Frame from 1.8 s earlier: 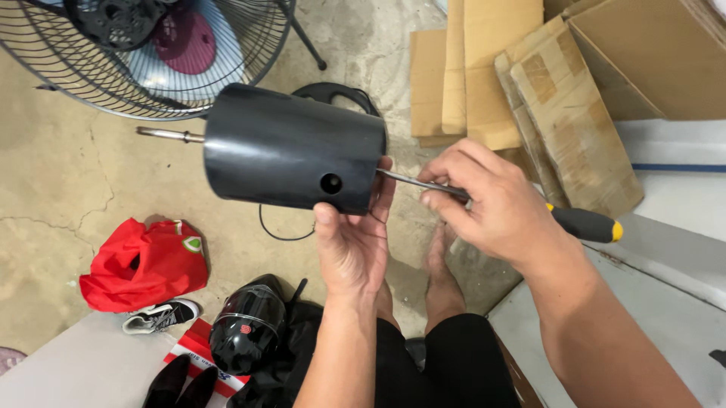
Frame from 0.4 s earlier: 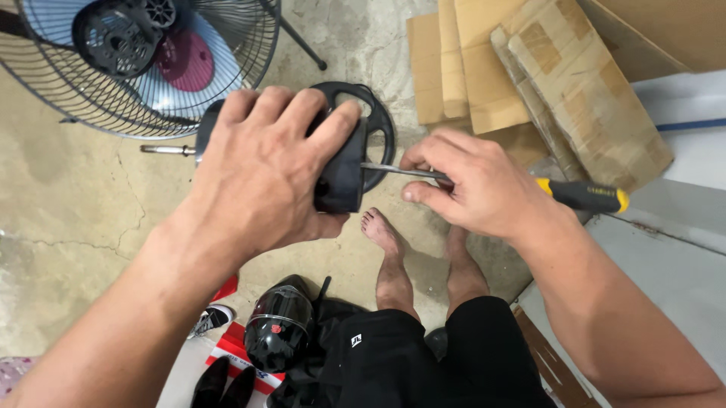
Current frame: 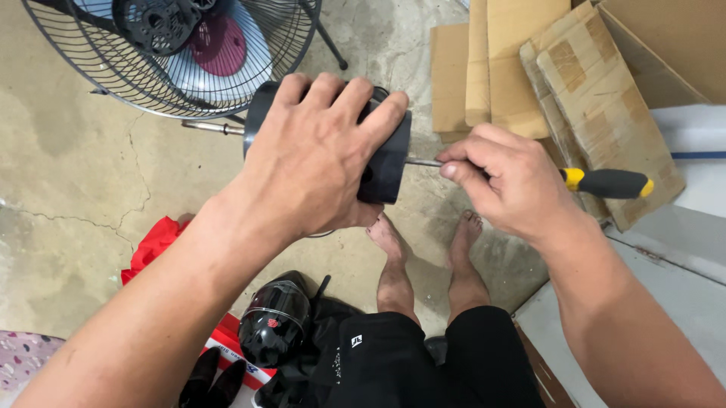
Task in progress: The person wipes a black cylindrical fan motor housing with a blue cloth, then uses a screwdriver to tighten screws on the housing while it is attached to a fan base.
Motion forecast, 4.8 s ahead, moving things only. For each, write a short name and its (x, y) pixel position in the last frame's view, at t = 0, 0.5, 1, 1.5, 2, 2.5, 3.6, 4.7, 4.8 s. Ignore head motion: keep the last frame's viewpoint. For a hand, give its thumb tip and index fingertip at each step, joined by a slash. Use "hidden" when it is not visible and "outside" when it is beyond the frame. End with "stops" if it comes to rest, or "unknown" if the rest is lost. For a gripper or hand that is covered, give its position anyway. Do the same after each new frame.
black cylindrical motor housing: (331, 144) (333, 139) (341, 142) (359, 139) (368, 138) (351, 141) (363, 140) stops
black and yellow screwdriver: (533, 176) (525, 192) (533, 185) (532, 181) (553, 176) (540, 183) (538, 181) (542, 187) (552, 190)
left hand: (371, 217)/(400, 89) (323, 200)/(338, 77) (327, 207)/(354, 88) (335, 197)/(368, 84) (342, 193)/(355, 80) (336, 205)/(343, 88) (344, 199)/(354, 88) (336, 203)/(354, 86) (334, 203)/(348, 90)
right hand: (446, 168)/(447, 159) (443, 181)/(445, 159) (445, 174)/(446, 161) (462, 166)/(459, 159) (469, 158)/(468, 159) (458, 169)/(450, 153) (459, 165)/(449, 158) (453, 172)/(444, 167) (455, 172)/(452, 169)

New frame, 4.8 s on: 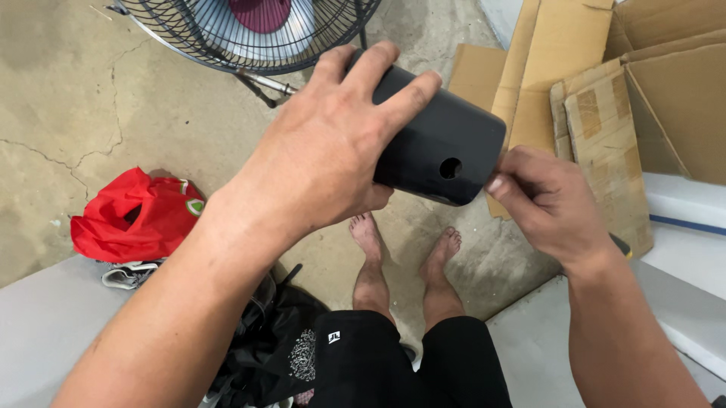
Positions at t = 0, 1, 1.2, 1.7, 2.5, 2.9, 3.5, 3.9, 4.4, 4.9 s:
black cylindrical motor housing: (422, 131) (432, 134) (437, 135) (428, 132) (427, 132) (431, 136) (406, 138) (408, 130) (368, 124) (382, 125)
black and yellow screwdriver: (584, 221) hidden hidden (598, 223) (597, 222) (593, 220) (571, 230) (540, 213) (494, 176) hidden
left hand: (371, 188)/(434, 74) (373, 173)/(437, 74) (387, 180)/(454, 77) (371, 184)/(440, 65) (370, 184)/(434, 63) (367, 170)/(433, 68) (357, 193)/(418, 85) (368, 190)/(432, 77) (309, 199)/(276, 167) (308, 174)/(339, 164)
right hand: (489, 184)/(488, 180) (495, 177)/(497, 178) (496, 178)/(496, 178) (493, 180)/(498, 183) (497, 173)/(496, 182) (493, 176)/(491, 184) (479, 189)/(482, 199) (476, 179)/(470, 180) (449, 207)/(476, 125) (418, 206)/(464, 110)

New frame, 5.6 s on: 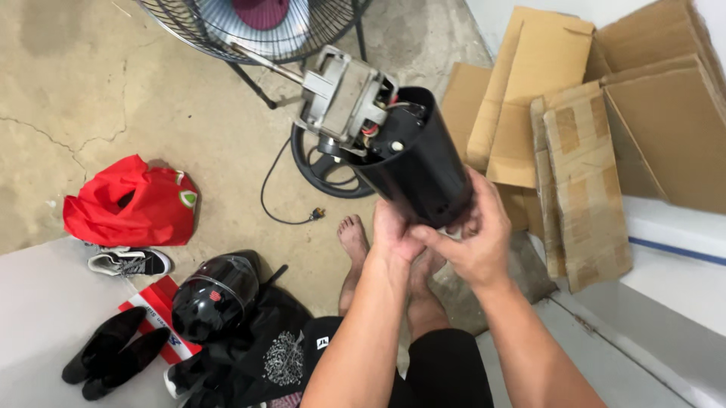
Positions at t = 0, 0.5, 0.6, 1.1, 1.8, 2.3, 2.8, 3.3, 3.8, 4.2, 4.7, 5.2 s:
black cylindrical motor housing: (414, 161) (424, 170) (415, 174) (386, 167) (389, 134) (380, 118) (369, 112) (362, 111) (372, 105) (365, 119) (359, 107) (358, 111)
left hand: (398, 174)/(428, 167) (397, 186)/(414, 186) (386, 197)/(398, 200) (422, 206)/(333, 151) (359, 138)/(348, 148) (323, 123)/(342, 139) (308, 128)/(338, 149) (311, 119)/(280, 89) (319, 108)/(302, 108) (311, 106)/(302, 105) (307, 98)/(295, 103) (302, 98)/(293, 102)
right hand: (416, 230)/(462, 167) (422, 239)/(455, 191) (417, 241)/(447, 195) (378, 235)/(392, 195) (387, 231)/(424, 165) (377, 205)/(421, 132) (369, 195)/(432, 107) (366, 193)/(426, 107) (380, 186)/(441, 100) (356, 194)/(432, 125) (378, 185)/(440, 107) (366, 196)/(445, 109)

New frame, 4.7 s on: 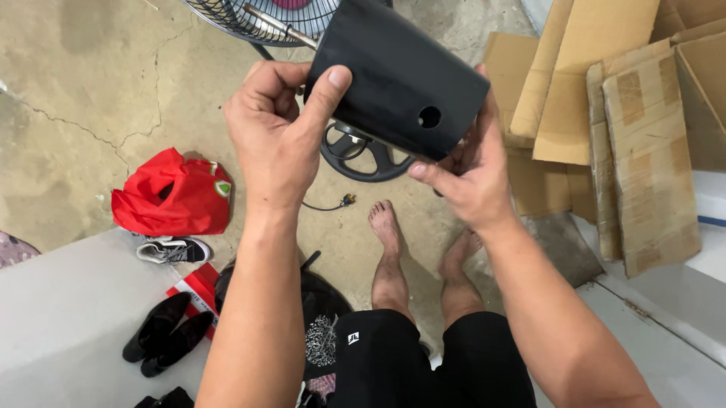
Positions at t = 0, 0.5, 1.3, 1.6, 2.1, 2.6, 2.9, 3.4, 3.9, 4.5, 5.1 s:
black cylindrical motor housing: (394, 79) (393, 85) (412, 103) (430, 104) stops
black and yellow screwdriver: hidden hidden (489, 261) (506, 267) (513, 252) (546, 243) (551, 242) (555, 248) (539, 253) (537, 250) (505, 224)
left hand: (337, 73)/(324, 80) (333, 74)/(323, 79) (266, 62)/(261, 69) (224, 65)/(218, 66) (393, 204)/(396, 193) (441, 173)/(452, 162) (446, 174)/(456, 164) (449, 177)/(457, 168) (449, 176)/(460, 157) (446, 173)/(458, 151) (408, 149)/(416, 136)
right hand: (413, 167)/(482, 77) (400, 179)/(488, 80) (474, 253)/(465, 236) (496, 256)/(483, 241) (500, 244)/(488, 231) (531, 236)/(525, 224) (534, 236)/(533, 225) (535, 239)/(535, 228) (527, 247)/(514, 233) (524, 240)/(512, 230) (497, 215)/(490, 203)

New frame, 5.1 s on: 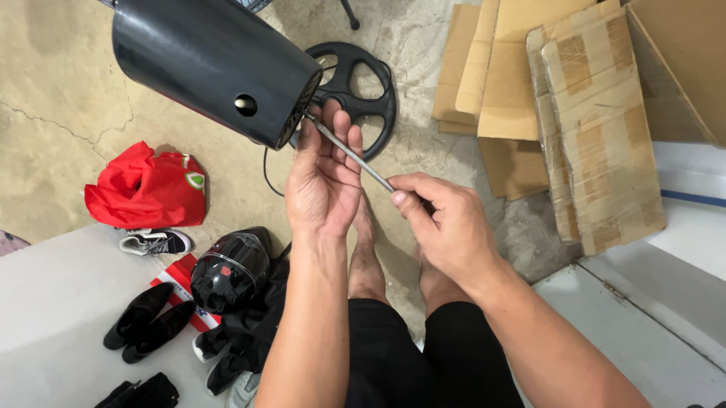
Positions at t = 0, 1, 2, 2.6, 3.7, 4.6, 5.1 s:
black cylindrical motor housing: (216, 68) (209, 61) (205, 78) (184, 81) (189, 99) (204, 128) (182, 129)
black and yellow screwdriver: (408, 204) (402, 185) (438, 174) (435, 169) (442, 176) (401, 198) (418, 201)
left hand: (304, 128)/(315, 113) (257, 169)/(308, 123) (291, 147)/(320, 105) (267, 154)/(323, 89) (279, 167)/(310, 105) (267, 163)/(293, 102) (280, 173)/(300, 115)
right hand: (399, 195)/(392, 182) (383, 184)/(385, 161) (435, 178)/(441, 169) (431, 175)/(437, 167) (440, 178)/(445, 170) (390, 190)/(397, 185) (404, 192)/(413, 186)

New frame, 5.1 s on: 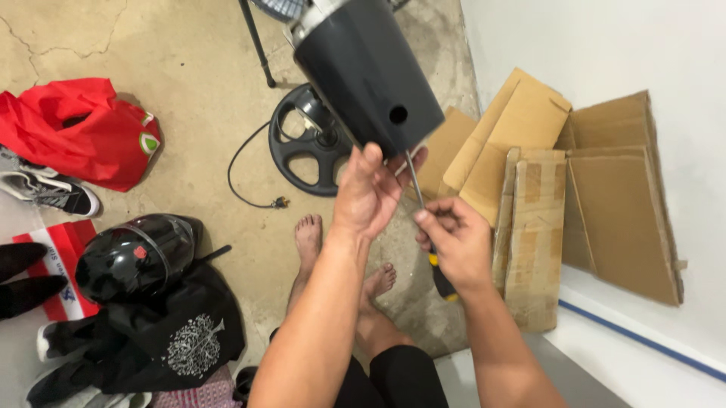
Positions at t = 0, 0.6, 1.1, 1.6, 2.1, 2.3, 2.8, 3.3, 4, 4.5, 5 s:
black cylindrical motor housing: (370, 77) (373, 89) (378, 91) (369, 78) (349, 51) (344, 54) (371, 112) (374, 97) (372, 81) (384, 79) (367, 81)
black and yellow screwdriver: (427, 224) (448, 226) (450, 224) (435, 225) (414, 200) (417, 200) (416, 199) (420, 186) (424, 194) (431, 213) (421, 215)
left hand: (371, 149)/(387, 119) (367, 147)/(391, 124) (372, 150)/(392, 124) (366, 140)/(395, 118) (331, 118)/(383, 89) (330, 120)/(385, 91) (351, 126)/(397, 111) (351, 114)/(395, 97) (362, 126)/(399, 110) (373, 139)/(404, 119) (352, 123)/(390, 109)
right hand: (421, 213)/(426, 212) (444, 220)/(448, 217) (446, 219)/(451, 217) (431, 217)/(434, 216) (408, 200)/(412, 199) (410, 199)/(414, 197) (413, 195)/(417, 195) (415, 182)/(420, 184) (424, 188)/(421, 192) (428, 196)/(428, 197) (421, 212)/(420, 214)

